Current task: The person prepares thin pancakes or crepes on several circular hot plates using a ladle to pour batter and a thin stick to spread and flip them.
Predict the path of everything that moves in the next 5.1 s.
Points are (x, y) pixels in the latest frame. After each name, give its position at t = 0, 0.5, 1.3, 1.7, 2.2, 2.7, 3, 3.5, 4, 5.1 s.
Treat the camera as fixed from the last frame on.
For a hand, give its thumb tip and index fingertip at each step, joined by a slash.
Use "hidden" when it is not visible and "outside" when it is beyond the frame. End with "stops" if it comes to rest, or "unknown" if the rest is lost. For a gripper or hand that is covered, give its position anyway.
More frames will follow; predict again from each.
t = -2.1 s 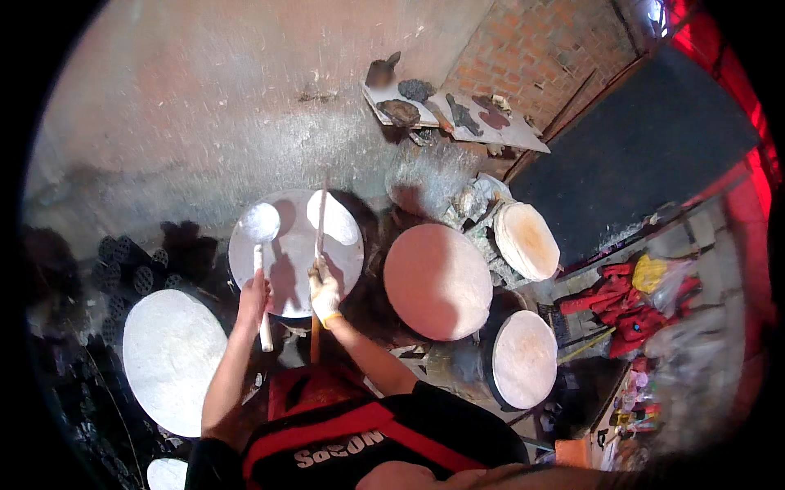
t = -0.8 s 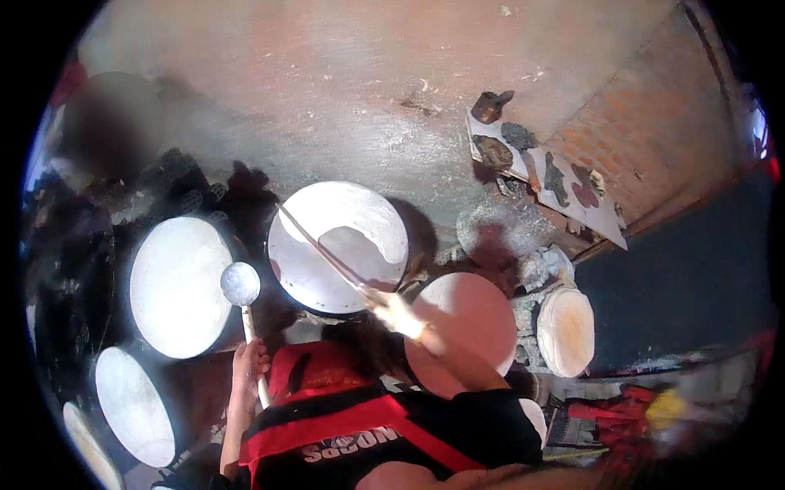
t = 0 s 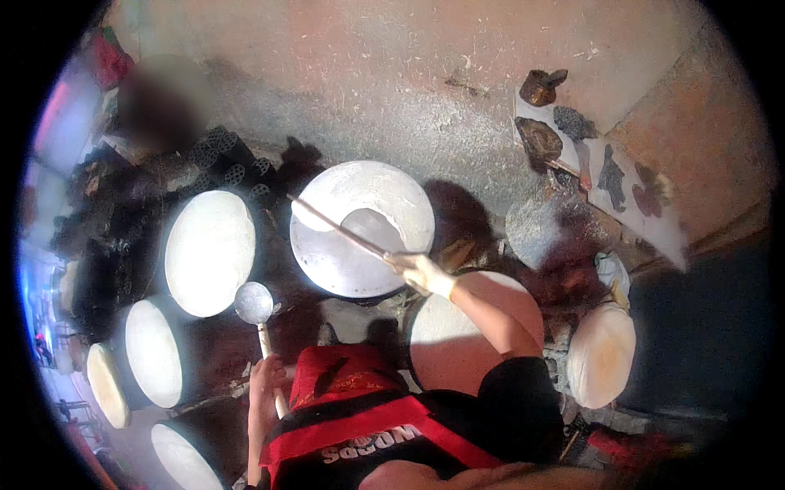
metal ladle with pale handle: (264, 337) (257, 313) (210, 346) (233, 347) (272, 343) (287, 336) (272, 328) (277, 327) (272, 329) (269, 278)
long flat wooden stick: (370, 247) (367, 310) (309, 287) (312, 295) (364, 316) (410, 276) (400, 302) (378, 290) (377, 278) (332, 305)
left hand: (270, 356)/(275, 357) (259, 331)/(262, 335) (216, 364)/(215, 367) (237, 365)/(236, 368) (278, 364)/(277, 368) (284, 356)/(291, 358) (265, 348)/(276, 349) (269, 347)/(277, 345) (271, 345)/(277, 346) (268, 287)/(268, 291)
right hand: (400, 273)/(390, 264) (387, 341)/(383, 326) (300, 303)/(303, 297) (315, 310)/(317, 300) (368, 332)/(365, 330) (391, 280)/(394, 272) (379, 306)/(394, 296) (362, 304)/(372, 294) (370, 299)/(375, 288) (342, 340)/(346, 327)

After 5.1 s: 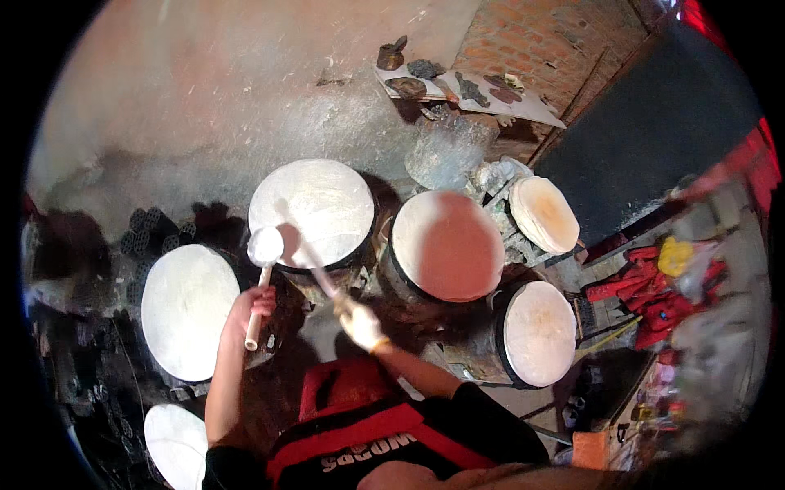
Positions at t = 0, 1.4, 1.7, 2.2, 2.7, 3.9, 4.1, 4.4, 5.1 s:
metal ladle with pale handle: (264, 276) (472, 374) (490, 356) (467, 277) (440, 285) outside outside outside hidden
long flat wooden stick: (325, 282) (567, 301) (594, 275) (562, 214) (523, 233) outside outside outside hidden
thin round pancake: (540, 333) (540, 333) (558, 341) (587, 199) (552, 218) stops
left hand: (266, 286)/(268, 288) (462, 387)/(471, 385) (486, 363)/(490, 365) (464, 290)/(464, 295) (438, 298)/(442, 302) outside outside outside unknown
right hand: (349, 307)/(346, 294) (572, 320)/(571, 319) (596, 311)/(592, 311) (603, 229)/(603, 222) (535, 248)/(541, 239) outside outside outside outside

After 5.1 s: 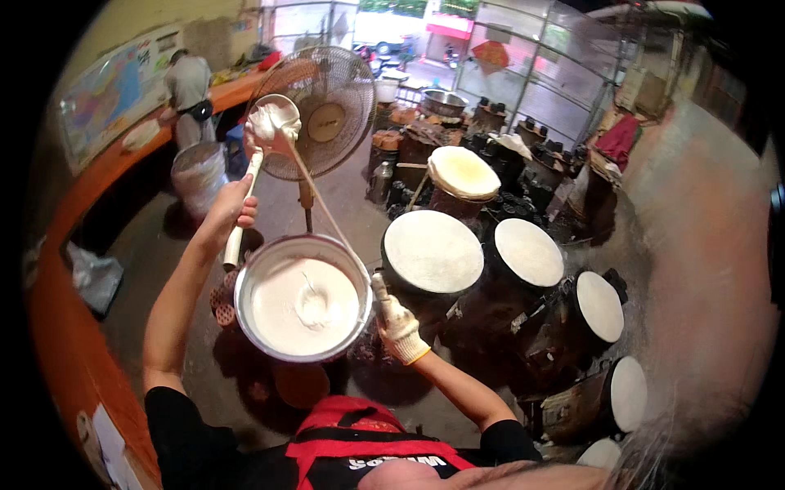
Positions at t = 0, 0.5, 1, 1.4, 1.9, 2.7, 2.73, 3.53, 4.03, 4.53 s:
metal ladle with pale handle: (256, 162) (319, 296) outside outside outside (509, 471) (509, 470) (485, 473) (464, 474) (443, 467)
long flat wooden stick: (341, 233) (380, 371) outside outside outside outside outside outside outside outside
left hand: (248, 182)/(253, 194) (305, 293)/(301, 308) outside outside outside (491, 477)/(480, 474) (492, 474)/(479, 472) (477, 475)/(467, 479) (460, 475)/(449, 480) (441, 467)/(427, 469)
right hand: (376, 314)/(375, 280) (370, 426)/(388, 410) outside outside outside outside outside outside outside outside

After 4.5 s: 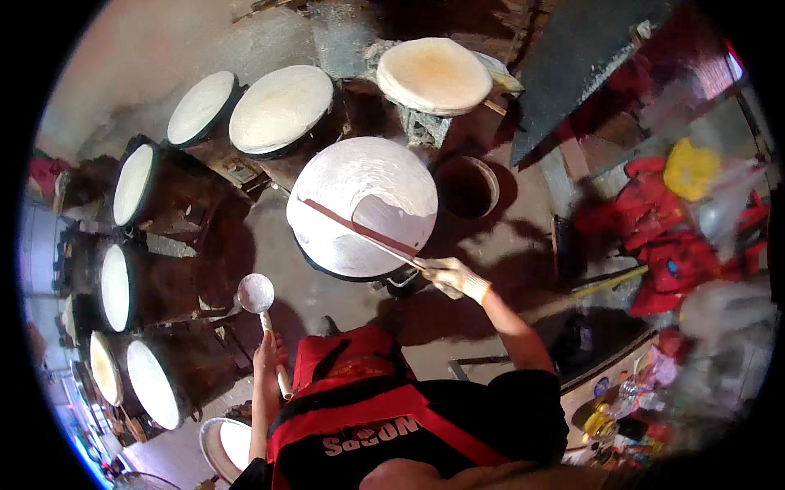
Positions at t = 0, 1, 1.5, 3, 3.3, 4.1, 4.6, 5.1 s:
metal ladle with pale handle: (266, 323) (208, 321) (231, 313) (276, 289) (286, 295) (313, 235) (226, 251) (180, 224)
long flat wooden stick: (390, 250) (305, 223) (309, 255) (395, 252) (396, 253) (337, 274) (356, 282) (244, 179)
left hand: (264, 329)/(277, 334) (214, 336)/(217, 338) (233, 329)/(236, 330) (274, 310)/(284, 310) (280, 315)/(287, 314) (308, 249)/(316, 250) (224, 261)/(225, 263) (178, 235)/(184, 234)
right hand: (428, 273)/(417, 261) (295, 235)/(299, 229) (310, 269)/(313, 262) (387, 278)/(393, 266) (387, 274)/(393, 261) (338, 302)/(338, 297) (345, 310)/(355, 298) (256, 208)/(265, 196)

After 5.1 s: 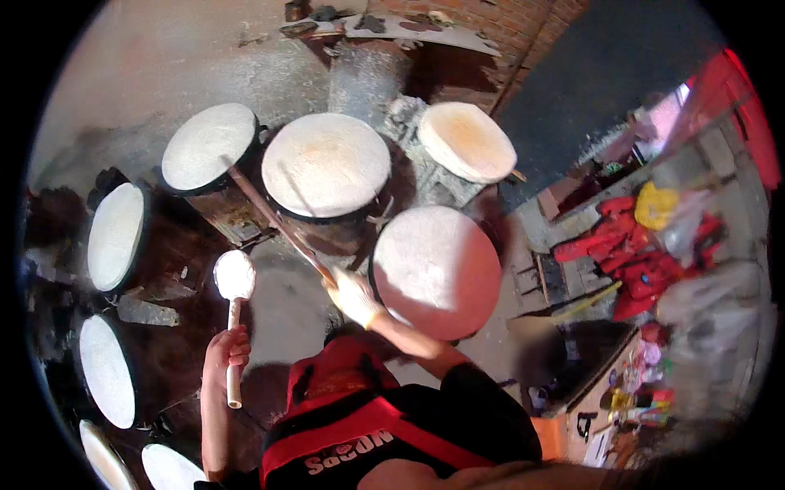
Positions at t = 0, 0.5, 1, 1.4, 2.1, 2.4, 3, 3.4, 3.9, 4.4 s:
metal ladle with pale handle: (234, 314) (202, 247) (224, 175) (254, 142) (341, 156) (336, 137) (239, 168) (212, 200) (221, 212) (219, 234)
long flat wooden stick: (304, 251) (291, 210) (499, 84) (514, 183) (421, 201) (364, 220) (323, 216) (329, 207) (322, 183) (328, 185)
thin round pancake: (325, 164) (325, 164) (423, 86) (467, 141) stops
left hand: (235, 329)/(241, 327) (196, 265)/(207, 261) (212, 188)/(223, 190) (237, 154)/(249, 156) (322, 171)/(322, 168) (315, 158)/(315, 148) (230, 175)/(238, 176) (220, 222)/(217, 230) (207, 218)/(221, 220) (225, 244)/(231, 250)
right hand: (327, 286)/(333, 271) (329, 210)/(329, 203) (477, 106)/(478, 110) (494, 174)/(491, 176) (431, 208)/(425, 204) (339, 257)/(355, 246) (309, 220)/(318, 216) (327, 211)/(332, 206) (323, 203)/(325, 199) (343, 211)/(339, 199)

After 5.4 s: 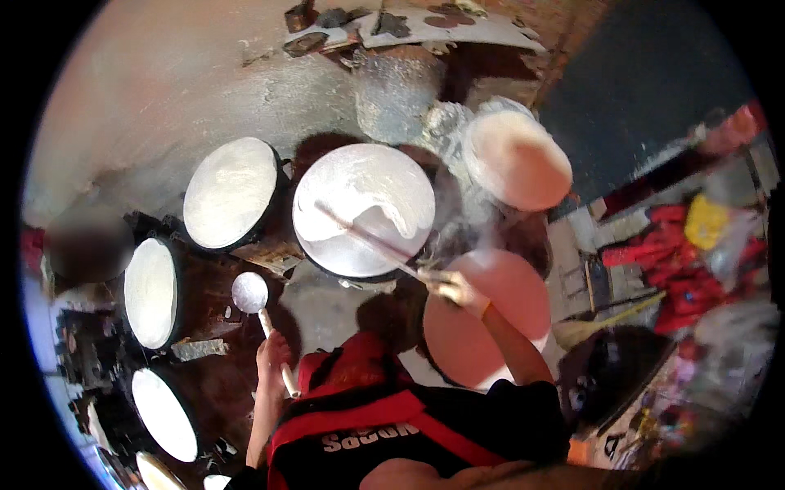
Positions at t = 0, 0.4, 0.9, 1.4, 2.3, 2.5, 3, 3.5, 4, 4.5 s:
metal ladle with pale handle: (265, 322) (257, 314) (211, 364) (229, 349) (280, 330) (276, 326) (290, 318) (301, 277) (315, 257) (245, 357)
long flat wooden stick: (399, 262) (376, 301) (303, 231) (343, 280) (414, 255) (390, 263) (404, 279) (379, 283) (399, 278) (365, 306)
left hand: (271, 332)/(277, 336) (260, 330)/(263, 333) (219, 379)/(222, 381) (238, 364)/(241, 366) (285, 347)/(292, 348) (280, 344)/(290, 342) (289, 335)/(297, 336) (308, 291)/(310, 295) (316, 274)/(320, 276) (249, 365)/(256, 368)
right hand: (427, 283)/(418, 269) (406, 344)/(404, 330) (293, 243)/(291, 240) (339, 278)/(338, 276) (411, 263)/(403, 264) (393, 281)/(395, 268) (389, 290)/(397, 278) (390, 314)/(393, 300) (393, 297)/(393, 287) (385, 341)/(388, 328)

